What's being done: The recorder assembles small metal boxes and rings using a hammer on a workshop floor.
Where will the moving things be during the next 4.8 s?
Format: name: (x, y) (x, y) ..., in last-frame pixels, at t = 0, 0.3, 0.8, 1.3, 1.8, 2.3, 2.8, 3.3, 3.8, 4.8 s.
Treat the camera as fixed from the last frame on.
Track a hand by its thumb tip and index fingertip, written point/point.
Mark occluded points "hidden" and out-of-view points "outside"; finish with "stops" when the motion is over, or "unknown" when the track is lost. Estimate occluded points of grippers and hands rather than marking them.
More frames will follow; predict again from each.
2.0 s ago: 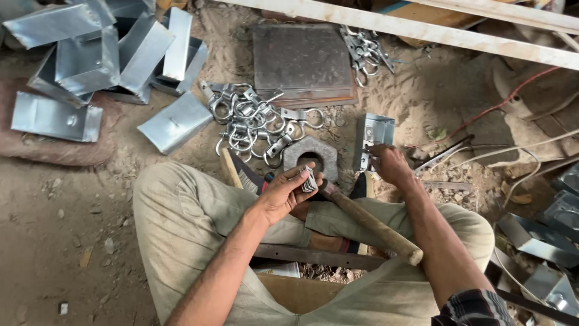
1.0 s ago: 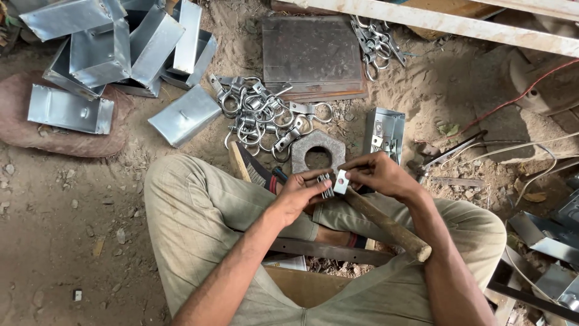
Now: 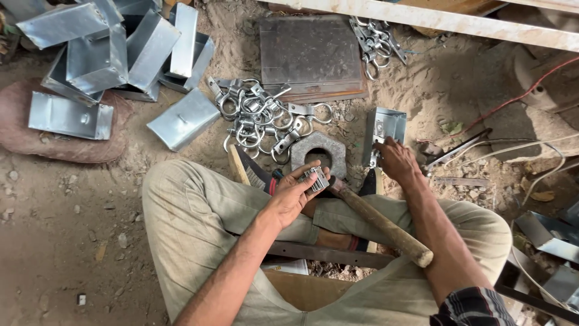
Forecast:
stack of small metal plates: (316, 179) (307, 176) (299, 173) (299, 173) (300, 174) (293, 167) (287, 173) (299, 180) stops
small metal plate with hole: hidden (381, 157) (401, 146) (300, 172) hidden hidden hidden hidden hidden hidden
small metal plate with hole: hidden hidden hidden hidden hidden hidden hidden hidden (390, 159) (399, 150)
left hand: (315, 176)/(319, 164) (306, 169)/(310, 162) (284, 156)/(301, 158) (281, 158)/(304, 159) (285, 152)/(302, 156) (280, 152)/(290, 148) (276, 159)/(284, 157) (293, 168)/(303, 167) (292, 160)/(305, 168) (291, 161)/(305, 163)
right hand: (378, 156)/(374, 150) (378, 167)/(379, 156) (400, 154)/(412, 161) (311, 188)/(306, 175) (307, 190)/(313, 172) (410, 139)/(406, 130) (396, 159)/(387, 153) (398, 162)/(385, 152) (393, 162)/(387, 152) (402, 147)/(407, 140)

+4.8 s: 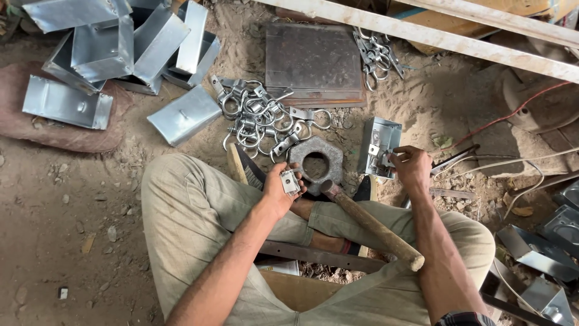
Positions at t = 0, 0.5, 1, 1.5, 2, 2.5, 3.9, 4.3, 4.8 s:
stack of small metal plates: (290, 182) (293, 177) (301, 177) (300, 173) (302, 178) (307, 186) (309, 191) (309, 194) (314, 197)
small metal plate with hole: (389, 159) (391, 145) (333, 182) (310, 182) (303, 183) hidden hidden hidden hidden
left hand: (284, 164)/(297, 167) (280, 160)/(296, 160) (284, 160)/(301, 159) (284, 158)/(303, 155) (289, 159)/(308, 158) (300, 160)/(322, 162) (299, 160)/(325, 172) (303, 159)/(335, 170) (308, 160)/(328, 179)
right hand: (392, 156)/(396, 150) (398, 149)/(395, 142) (337, 187)/(338, 178) (314, 185)/(317, 177) (311, 181)/(314, 168) (305, 206)/(305, 169) (299, 214)/(306, 173) (303, 216)/(309, 178) (306, 214)/(312, 183)

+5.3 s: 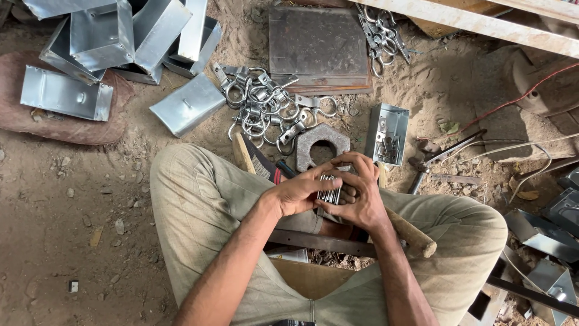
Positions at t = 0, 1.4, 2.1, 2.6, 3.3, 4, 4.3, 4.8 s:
stack of small metal plates: (329, 190) (292, 175) (291, 174) (290, 174) (293, 171) (307, 175) (310, 173) (316, 173)
small metal plate with hole: hidden hidden hidden (389, 132) (395, 119) (311, 172) hidden hidden
left hand: (335, 181)/(348, 165) (283, 160)/(294, 153) (279, 159)/(295, 153) (279, 160)/(294, 155) (284, 154)/(298, 155) (285, 162)/(307, 157) (288, 163)/(312, 156) (313, 160)/(313, 154)
right hand: (322, 205)/(328, 177) (387, 136)/(386, 130) (391, 125)/(392, 124) (394, 136)/(386, 129) (399, 124)/(400, 115) (315, 187)/(316, 171) (312, 187)/(312, 171) (317, 184)/(320, 166)

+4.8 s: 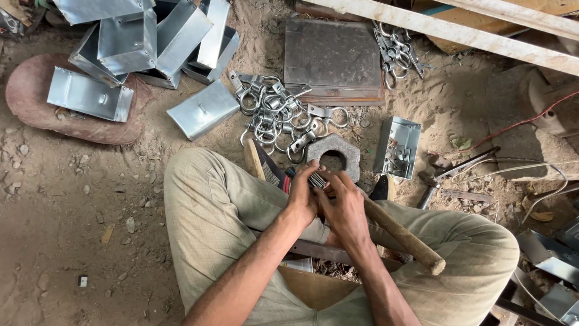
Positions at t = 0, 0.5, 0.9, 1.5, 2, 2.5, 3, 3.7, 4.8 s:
stack of small metal plates: (318, 180) (319, 181) (326, 194) (321, 197) (301, 185) (300, 188) (300, 189) (301, 187) (303, 185)
left hand: (315, 167)/(316, 162) (327, 179)/(332, 160) (339, 194)/(347, 183) (332, 194)/(336, 183) (307, 164)/(305, 170) stops
right hand: (318, 191)/(322, 173) (310, 215)/(340, 155) (313, 214)/(326, 162) (321, 229)/(328, 161) (398, 153)/(395, 146) (389, 167)/(389, 161) (391, 169)/(393, 165) (386, 159)/(385, 152) (381, 159)/(398, 160)

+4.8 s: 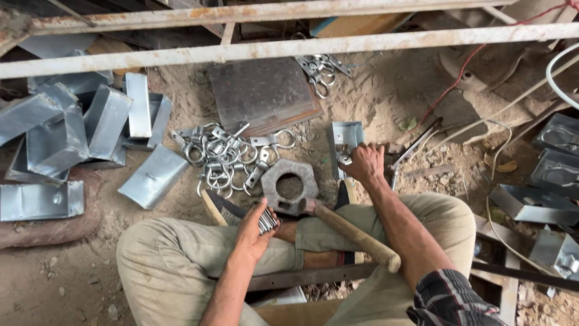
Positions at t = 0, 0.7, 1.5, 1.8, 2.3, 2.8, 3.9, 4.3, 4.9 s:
stack of small metal plates: (266, 221) (264, 221) (269, 210) (266, 213) (259, 202) (252, 206) (240, 205) (238, 204) (232, 204)
small metal plate with hole: (345, 159) (346, 160) (322, 185) (262, 211) hidden hidden hidden hidden hidden
left hand: (263, 201)/(265, 206) (250, 201)/(264, 207) (249, 202)/(261, 196) (259, 202)/(267, 194) (244, 199)/(259, 188) (241, 202)/(248, 191) (222, 197)/(233, 190) (219, 197)/(229, 190) (213, 198)/(222, 188)
right hand: (338, 168)/(355, 163) (342, 167)/(351, 159) (325, 194)/(322, 181) (268, 216)/(263, 200) (261, 222)/(264, 211) (260, 221)/(253, 205) (276, 216)/(281, 215) (274, 211)/(280, 208) (283, 213)/(281, 206)

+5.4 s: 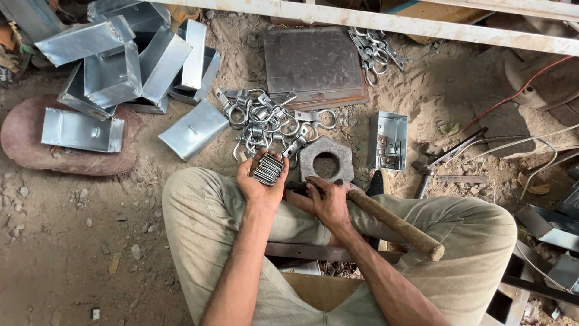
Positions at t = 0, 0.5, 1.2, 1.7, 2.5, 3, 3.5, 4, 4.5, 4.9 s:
stack of small metal plates: (267, 169) (268, 169) (266, 173) (268, 172) (273, 176) (272, 176) (277, 176) (284, 178) (282, 179) (288, 179)
steel punch rod: (299, 187) (304, 162) (309, 165) (324, 140) (321, 153) (314, 155) (315, 156) (310, 151) stops
left hand: (251, 159)/(263, 151) (250, 158)/(261, 152) (250, 161)/(262, 155) (251, 161)/(263, 155) (257, 163)/(269, 157) (256, 163)/(269, 157) (265, 163)/(276, 159) (274, 158)/(285, 161) (263, 165)/(281, 157) (269, 164)/(284, 160)
right hand: (310, 186)/(310, 177) (321, 166)/(318, 163) (328, 170)/(325, 167) (337, 161)/(329, 152) (328, 166)/(328, 161) (321, 176)/(324, 161) (316, 180)/(318, 163) (399, 142)/(391, 133) (376, 149)/(374, 150) (368, 144)/(367, 136)

